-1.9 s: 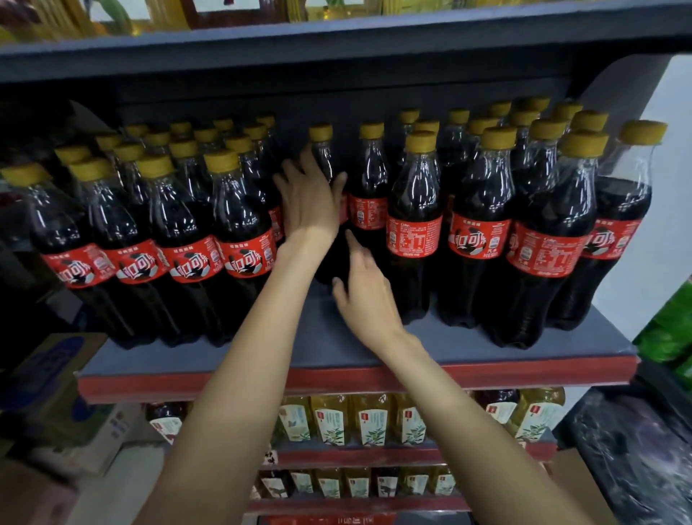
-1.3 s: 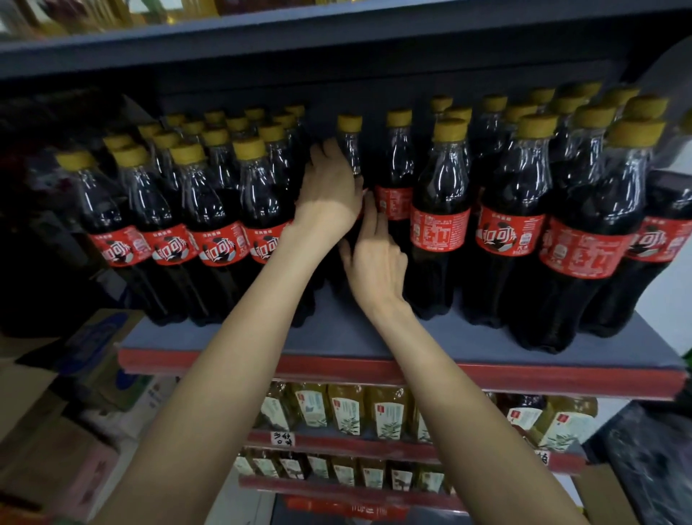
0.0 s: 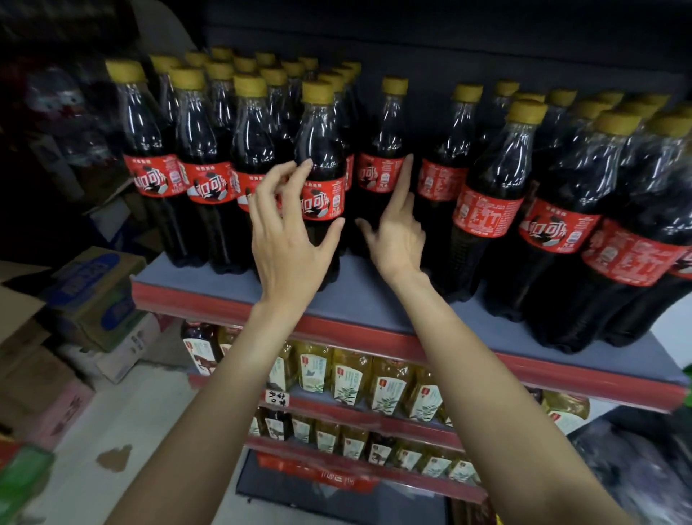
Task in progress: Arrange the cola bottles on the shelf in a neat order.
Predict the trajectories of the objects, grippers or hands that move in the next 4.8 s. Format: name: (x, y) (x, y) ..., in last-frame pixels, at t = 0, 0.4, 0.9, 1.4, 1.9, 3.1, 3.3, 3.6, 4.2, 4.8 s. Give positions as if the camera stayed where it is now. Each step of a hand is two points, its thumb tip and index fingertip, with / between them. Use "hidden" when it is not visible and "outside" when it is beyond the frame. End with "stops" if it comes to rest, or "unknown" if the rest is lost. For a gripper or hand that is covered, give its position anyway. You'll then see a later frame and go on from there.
yellow-capped cola bottle: (379, 173) (377, 166) (379, 156) (382, 145) (382, 145) hidden hidden hidden hidden hidden
yellow-capped cola bottle: (441, 181) (441, 181) (441, 181) (443, 181) (410, 179) (395, 162) (395, 162) (395, 162) hidden hidden
yellow-capped cola bottle: (486, 213) (486, 213) (486, 213) (486, 213) (486, 213) (484, 213) (454, 212) (399, 192) (379, 182) (378, 181)
left hand: (338, 210)/(300, 165) (335, 223)/(301, 163) (329, 225)/(300, 165) (423, 181)/(424, 159) (388, 180)/(388, 156) (458, 204)/(457, 183) (422, 213)/(428, 183) (388, 216)/(383, 184) (377, 213)/(361, 187) (452, 175)/(460, 179)

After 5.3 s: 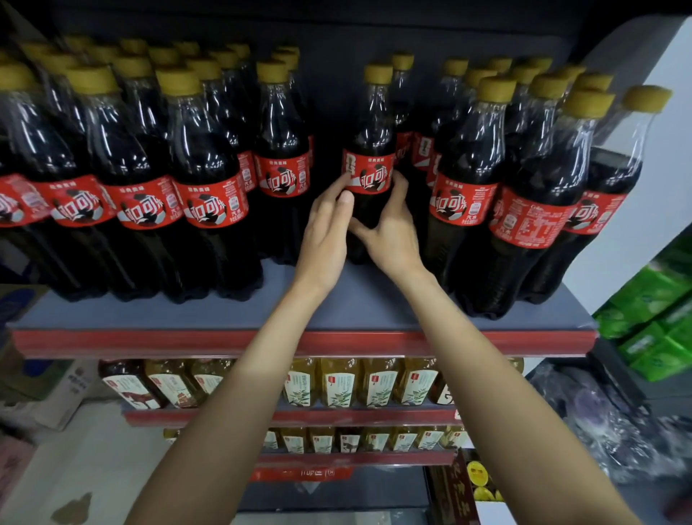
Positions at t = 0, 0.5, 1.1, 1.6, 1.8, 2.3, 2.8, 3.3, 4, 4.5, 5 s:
yellow-capped cola bottle: (369, 172) (336, 152) (335, 137) (333, 131) (333, 131) (333, 131) hidden hidden hidden hidden hidden
yellow-capped cola bottle: (401, 146) (401, 146) (401, 146) (390, 144) (390, 147) (360, 157) (336, 153) stops
yellow-capped cola bottle: (462, 201) (462, 201) (462, 201) (462, 201) (462, 201) (462, 201) (462, 201) (462, 200) (302, 210) (278, 201) (274, 200)
left hand: (353, 193)/(356, 173) (295, 230)/(280, 160) (323, 230)/(315, 175) (406, 152)/(365, 116) (400, 157)/(362, 111) (342, 185)/(335, 138) (311, 208)/(294, 152) (454, 235)/(432, 186) (311, 245)/(252, 185) (282, 237)/(234, 183) (464, 257)/(463, 232)
right hand: (343, 218)/(388, 172) (336, 200)/(368, 135) (345, 183)/(354, 132) (374, 224)/(406, 183) (371, 217)/(408, 177) (338, 197)/(383, 149) (331, 203)/(364, 149) (442, 278)/(469, 235) (311, 271)/(342, 190) (287, 262)/(313, 187) (523, 284)/(552, 253)

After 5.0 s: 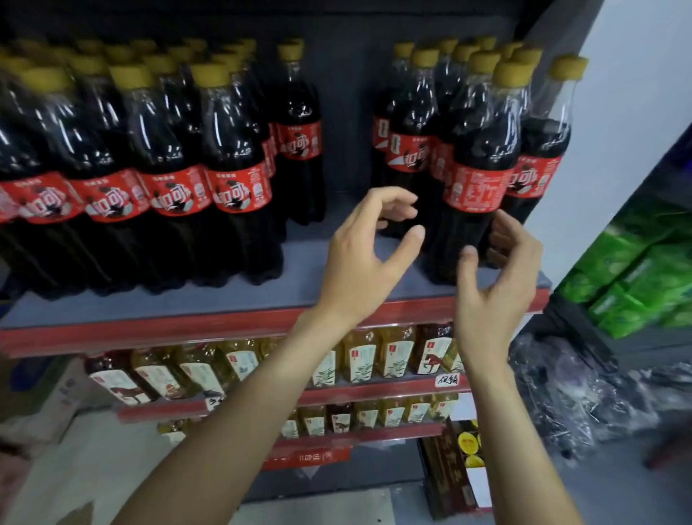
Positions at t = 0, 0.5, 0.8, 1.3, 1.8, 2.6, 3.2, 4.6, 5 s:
yellow-capped cola bottle: (477, 187) (446, 216) (362, 193) (302, 160) (305, 158) (305, 158) hidden hidden hidden
yellow-capped cola bottle: (410, 152) (410, 152) (410, 152) (410, 152) (410, 152) (402, 167) (321, 182) (310, 184) (310, 184)
yellow-capped cola bottle: (384, 133) (384, 133) (384, 133) (384, 133) (384, 133) (384, 133) (384, 133) (392, 135) (374, 151)
left hand: (415, 224)/(412, 201) (425, 219)/(423, 191) (369, 209)/(326, 168) (268, 203)/(219, 148) (366, 189)/(361, 162) (403, 200)/(372, 138) (322, 223)/(274, 163) (409, 146)/(368, 103) (389, 160)/(345, 113)
right hand: (474, 246)/(497, 216) (412, 251)/(443, 190) (350, 240)/(367, 174) (293, 205)/(317, 145) (418, 202)/(425, 169) (426, 215)/(438, 164) (318, 205)/(334, 140) (438, 237)/(422, 219) (387, 229)/(405, 168)

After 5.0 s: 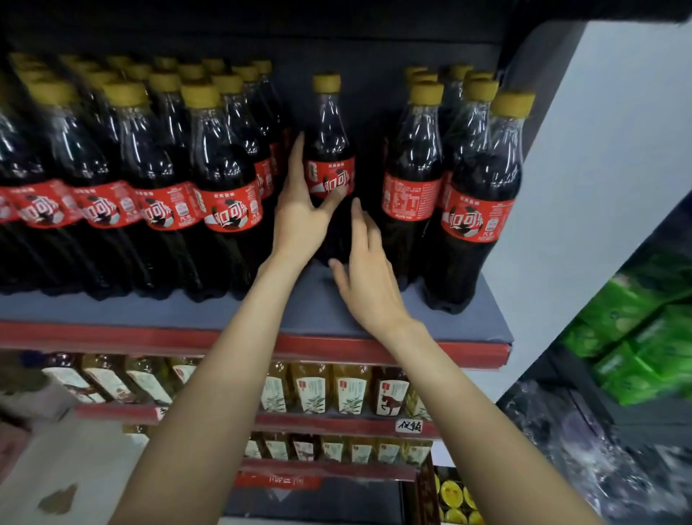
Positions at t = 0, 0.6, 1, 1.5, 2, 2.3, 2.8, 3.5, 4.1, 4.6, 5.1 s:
yellow-capped cola bottle: (330, 176) (310, 159) (310, 144) (311, 146) (311, 146) (311, 146) hidden hidden hidden hidden hidden
yellow-capped cola bottle: (411, 198) (411, 198) (411, 198) (411, 198) (382, 213) (358, 202) (306, 162) (305, 164) (305, 164) hidden hidden
yellow-capped cola bottle: (476, 217) (476, 217) (476, 217) (476, 217) (476, 217) (476, 217) (476, 217) (476, 217) (344, 205) (300, 182) (301, 183)
left hand: (341, 187)/(299, 137) (235, 208)/(185, 160) (250, 216)/(185, 161) (355, 220)/(339, 183) (370, 226)/(351, 180) (346, 224)/(326, 169) (247, 218)/(192, 171) (432, 243)/(423, 207) (342, 240)/(310, 188) (303, 219)/(280, 191) (421, 213)/(423, 191)
right hand: (334, 258)/(355, 197) (319, 202)/(326, 144) (323, 189)/(322, 133) (389, 266)/(380, 235) (356, 265)/(402, 197) (332, 248)/(387, 179) (291, 207)/(340, 137) (470, 267)/(499, 227) (341, 244)/(381, 166) (297, 226)/(329, 148) (429, 227)/(482, 172)

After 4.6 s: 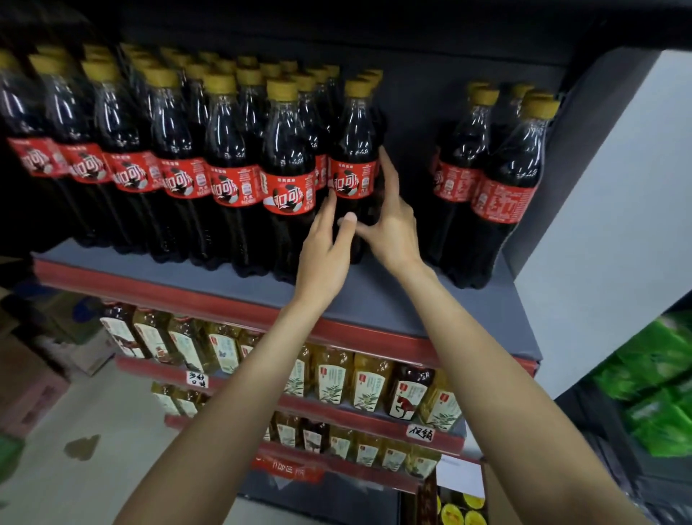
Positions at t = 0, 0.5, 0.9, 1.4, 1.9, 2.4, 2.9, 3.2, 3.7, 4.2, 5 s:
yellow-capped cola bottle: (502, 200) (502, 201) (489, 213) (367, 211) (343, 198) stops
yellow-capped cola bottle: (456, 182) (456, 182) (456, 182) (456, 182) (456, 182) (456, 182) (457, 192) (456, 193) (413, 159) (405, 153) (406, 153)
left hand: (351, 212)/(333, 184) (465, 220)/(469, 200) (460, 227)/(462, 196) (371, 226)/(337, 170) (327, 217)/(286, 160) (430, 218)/(434, 179) (443, 181)/(428, 165) (422, 216)/(428, 177) (351, 240)/(329, 174) (350, 241)/(332, 175) (400, 229)/(399, 194)
right hand: (343, 218)/(384, 149) (471, 235)/(532, 188) (453, 242)/(521, 180) (351, 256)/(387, 169) (318, 230)/(375, 161) (456, 223)/(489, 183) (423, 221)/(484, 161) (420, 240)/(479, 158) (401, 214)/(439, 144) (405, 216)/(409, 153) (420, 214)/(412, 183)

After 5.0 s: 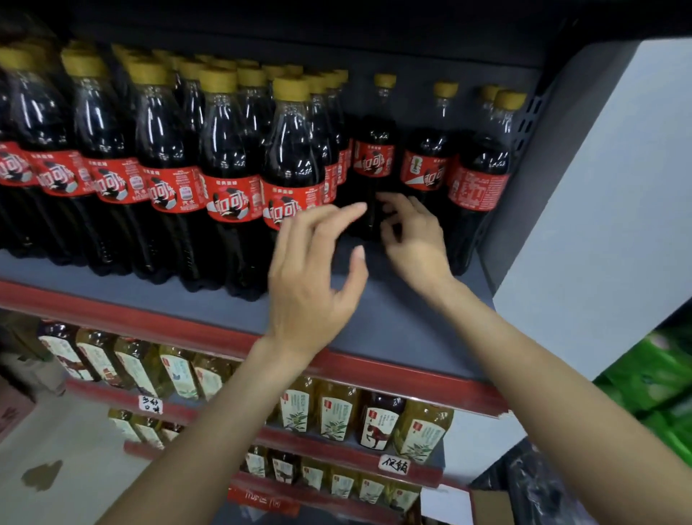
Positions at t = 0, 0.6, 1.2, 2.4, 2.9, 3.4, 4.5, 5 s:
yellow-capped cola bottle: (425, 171) (422, 172) (386, 179) (383, 174) hidden hidden hidden hidden
yellow-capped cola bottle: (477, 187) (477, 187) (477, 187) (480, 200) (405, 209) (373, 192) (377, 192) hidden
yellow-capped cola bottle: hidden hidden hidden hidden (489, 177) (489, 177) (443, 219) (375, 218)
left hand: (355, 239)/(350, 198) (431, 212)/(400, 153) (380, 221)/(361, 167) (441, 237)/(450, 187) (383, 238)/(374, 175) (395, 221)/(359, 176) (401, 254)/(383, 200) (314, 250)/(300, 189)
right hand: (389, 223)/(381, 190) (467, 233)/(461, 204) (379, 231)/(417, 150) (444, 246)/(496, 176) (383, 247)/(404, 180) (343, 224)/(382, 160) (402, 268)/(487, 164) (351, 275)/(426, 177)

